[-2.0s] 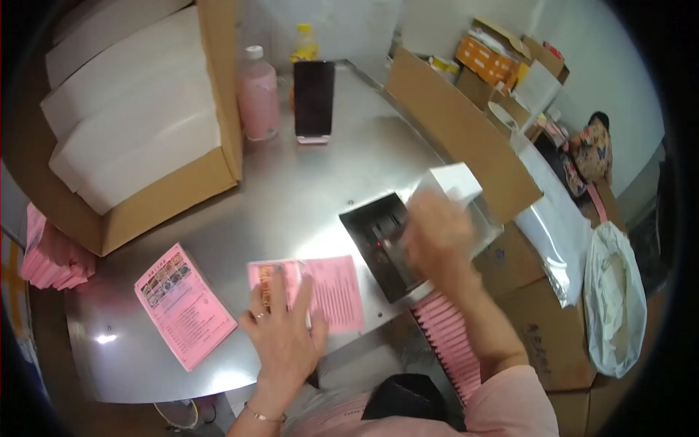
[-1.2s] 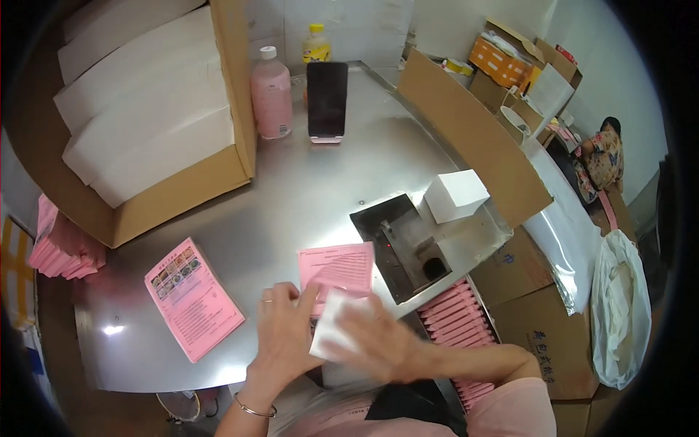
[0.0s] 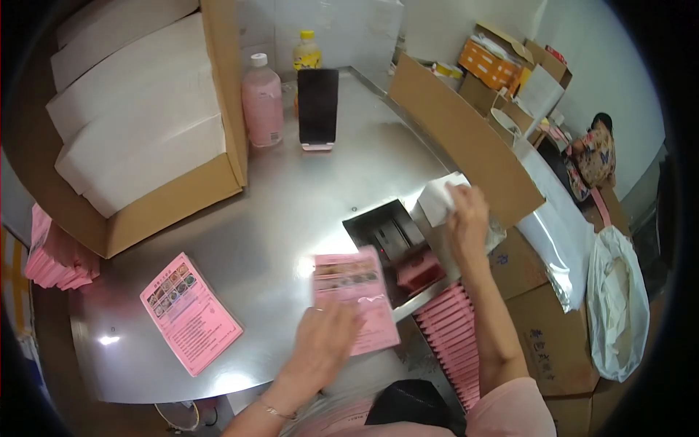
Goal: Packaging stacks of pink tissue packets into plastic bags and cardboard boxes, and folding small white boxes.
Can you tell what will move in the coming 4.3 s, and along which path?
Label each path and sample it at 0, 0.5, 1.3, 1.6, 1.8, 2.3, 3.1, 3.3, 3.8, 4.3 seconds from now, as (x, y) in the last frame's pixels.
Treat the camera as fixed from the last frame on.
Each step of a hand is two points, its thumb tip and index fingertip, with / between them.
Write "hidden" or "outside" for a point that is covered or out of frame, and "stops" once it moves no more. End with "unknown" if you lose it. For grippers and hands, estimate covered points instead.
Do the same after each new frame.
pink printed tissue wrapper: (353, 300) (323, 291) (345, 301) (341, 255) (378, 254) (407, 252) hidden hidden hidden hidden
pink printed tissue wrapper: (190, 312) (190, 312) (190, 312) (190, 312) (190, 312) (180, 303) (320, 293) (318, 293) (342, 309) (381, 250)
folded white tissues: hidden (457, 192) (353, 293) hidden hidden hidden hidden hidden hidden hidden
folded white tissues: hidden hidden (451, 194) (451, 194) (451, 194) (445, 190) (317, 292) hidden hidden hidden
folded white tissues: hidden hidden hidden hidden hidden hidden (449, 193) (445, 198) (385, 244) hidden
left hand: (354, 330)/(355, 305) (337, 331)/(317, 292) (343, 335)/(332, 297) (335, 331)/(332, 275) (324, 356)/(332, 334) (197, 323)/(192, 308) (331, 326)/(314, 292) (336, 317)/(313, 288) (343, 344)/(331, 311) (317, 356)/(318, 317)
right hand: (452, 207)/(448, 186) (347, 313)/(339, 301) (374, 305)/(359, 288) (342, 273)/(338, 254) (390, 259)/(392, 260) (439, 199)/(441, 197) (423, 221)/(427, 203) (438, 207)/(443, 204) (398, 267)/(386, 249) (386, 257)/(388, 256)

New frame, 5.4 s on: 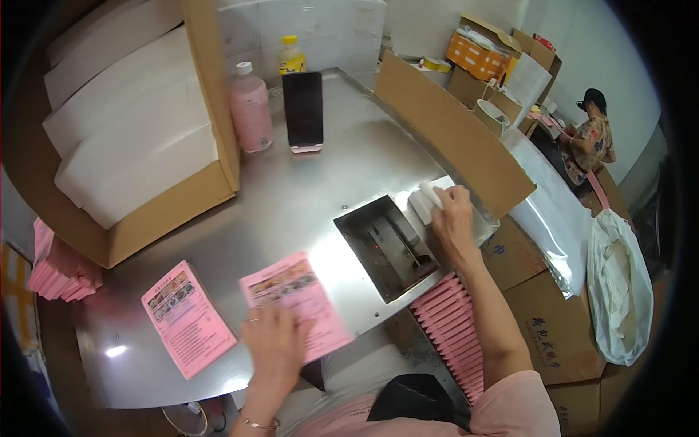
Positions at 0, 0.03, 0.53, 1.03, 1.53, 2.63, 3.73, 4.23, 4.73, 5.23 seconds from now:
pink printed tissue wrapper: (295, 307) (305, 307) (313, 275) (322, 292) (322, 289) (408, 262) hidden hidden hidden hidden
pink printed tissue wrapper: (188, 319) (188, 319) (188, 319) (188, 319) (188, 319) (215, 305) (305, 294) (301, 280) (274, 277) (254, 294)
folded white tissues: hidden hidden (436, 198) (434, 199) (324, 327) hidden hidden hidden hidden hidden
left hand: (313, 327)/(295, 318) (321, 328)/(303, 319) (344, 319)/(309, 277) (337, 321)/(305, 298) (318, 337)/(305, 288) (222, 333)/(222, 323) (318, 319)/(298, 295) (306, 307)/(287, 284) (266, 300)/(264, 277) (290, 316)/(270, 312)
right hand: (439, 206)/(436, 191) (443, 206)/(439, 187) (318, 317)/(312, 301) (427, 210)/(431, 209) (339, 356)/(324, 344) (431, 204)/(432, 197) (437, 230)/(448, 220) (436, 307)/(454, 289) (422, 332)/(432, 317) (467, 243)/(465, 235)

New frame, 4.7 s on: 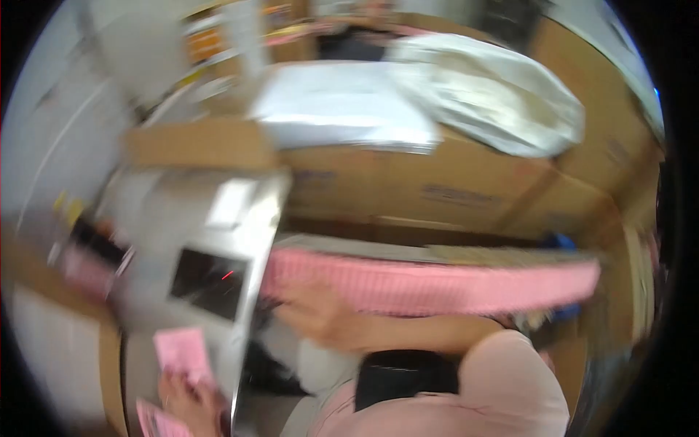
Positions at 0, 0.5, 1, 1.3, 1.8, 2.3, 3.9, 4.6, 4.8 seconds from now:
pink printed tissue wrapper: (186, 366) (172, 393) (176, 436) hidden hidden hidden hidden hidden hidden
thin stack of pink wrappers: (162, 423) (162, 423) outside outside outside stops
clear plastic bag: hidden hidden hidden hidden hidden (333, 99) (78, 265) (181, 410) (181, 418)
left hand: (195, 385)/(179, 373) (199, 388)/(186, 397) (202, 413)/(179, 415) outside outside (225, 414)/(200, 398) (155, 376)/(169, 344) outside outside
right hand: (293, 322)/(281, 308) (257, 223)/(250, 218) (251, 193)/(250, 180) (246, 186)/(245, 174) (236, 223)/(228, 210) (313, 93)/(322, 80) (114, 313)/(119, 316) (235, 424)/(234, 417) (241, 433)/(236, 426)

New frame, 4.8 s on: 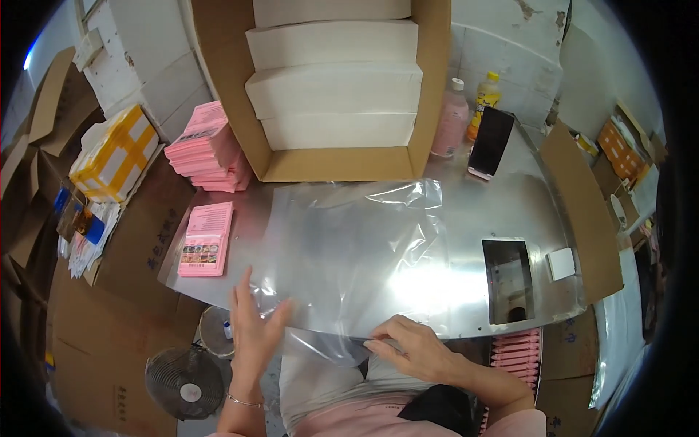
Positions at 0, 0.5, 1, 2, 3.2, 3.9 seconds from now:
clear plastic bag: (355, 265) (365, 264) (380, 257) (369, 243) (384, 234) (375, 236)
left hand: (281, 304)/(253, 272) (354, 318)/(347, 278) (365, 256)/(359, 223) (385, 270)/(382, 264) (308, 275)/(294, 243) (273, 245)/(281, 238)
right hand: (373, 346)/(377, 337) (417, 304)/(428, 272) (424, 236)/(429, 208) (402, 259)/(398, 228) (452, 265)/(457, 239) (457, 244)/(451, 240)

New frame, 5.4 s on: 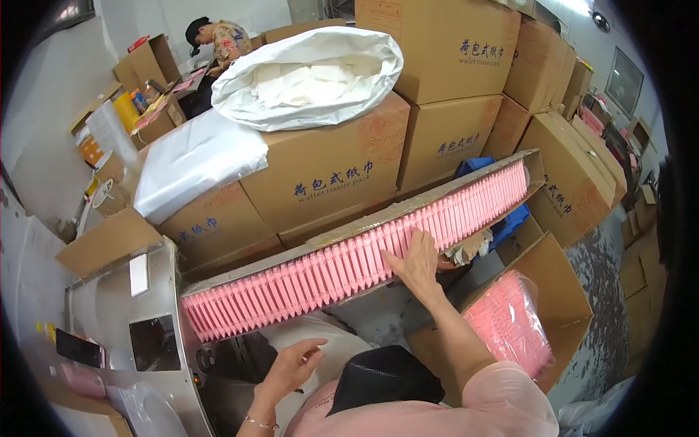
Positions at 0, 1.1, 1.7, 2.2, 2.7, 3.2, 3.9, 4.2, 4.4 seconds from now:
row of pink tissue packets: (328, 273) (328, 273) (328, 273) (328, 273) (329, 276) (321, 275) (331, 284) (320, 294) (303, 284)
left hand: (321, 354)/(322, 340) (365, 290)/(321, 273) (338, 297)/(312, 275) (305, 307)/(276, 292) (279, 307)/(242, 298) (274, 297)/(234, 282) (286, 306)/(244, 290) (287, 328)/(236, 314) (271, 336)/(207, 334)
right hand: (388, 253)/(413, 231) (389, 256)/(412, 228) (393, 254)/(416, 225) (392, 252)/(416, 229) (384, 252)/(405, 222) (358, 266)/(398, 222) (364, 270)/(403, 223) (379, 288)/(408, 240) (396, 263)/(412, 210)

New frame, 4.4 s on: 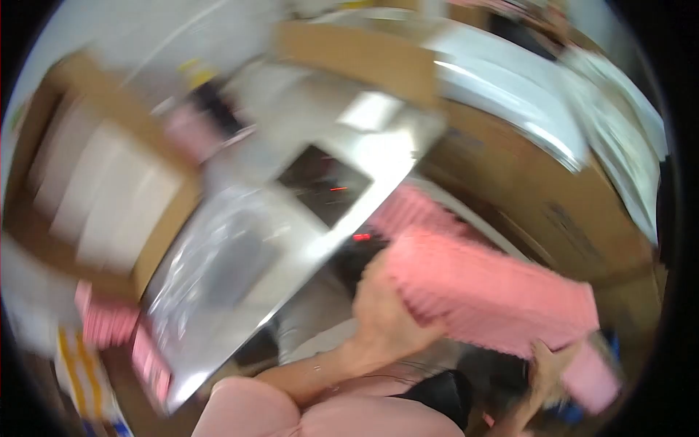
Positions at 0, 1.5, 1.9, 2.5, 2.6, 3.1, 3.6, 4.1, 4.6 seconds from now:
clear plastic bag: (218, 268) (188, 281) (188, 286) (204, 274) (194, 277) (186, 270) stops
row of pink tissue packets: (491, 293) (204, 290) (202, 295) (209, 284) (200, 287) (179, 267) stops
row of pink tissue packets: (590, 377) (590, 377) (590, 377) (590, 377) (590, 377) (590, 377) (590, 377) (590, 377) (574, 354)
left hand: (436, 312)/(396, 254) (182, 319)/(161, 335) (181, 323)/(165, 333) (200, 358)/(179, 346) (194, 355)/(187, 361) (200, 373)/(186, 367) (175, 341)/(145, 328) (369, 300)/(392, 285) (462, 341)/(487, 340)

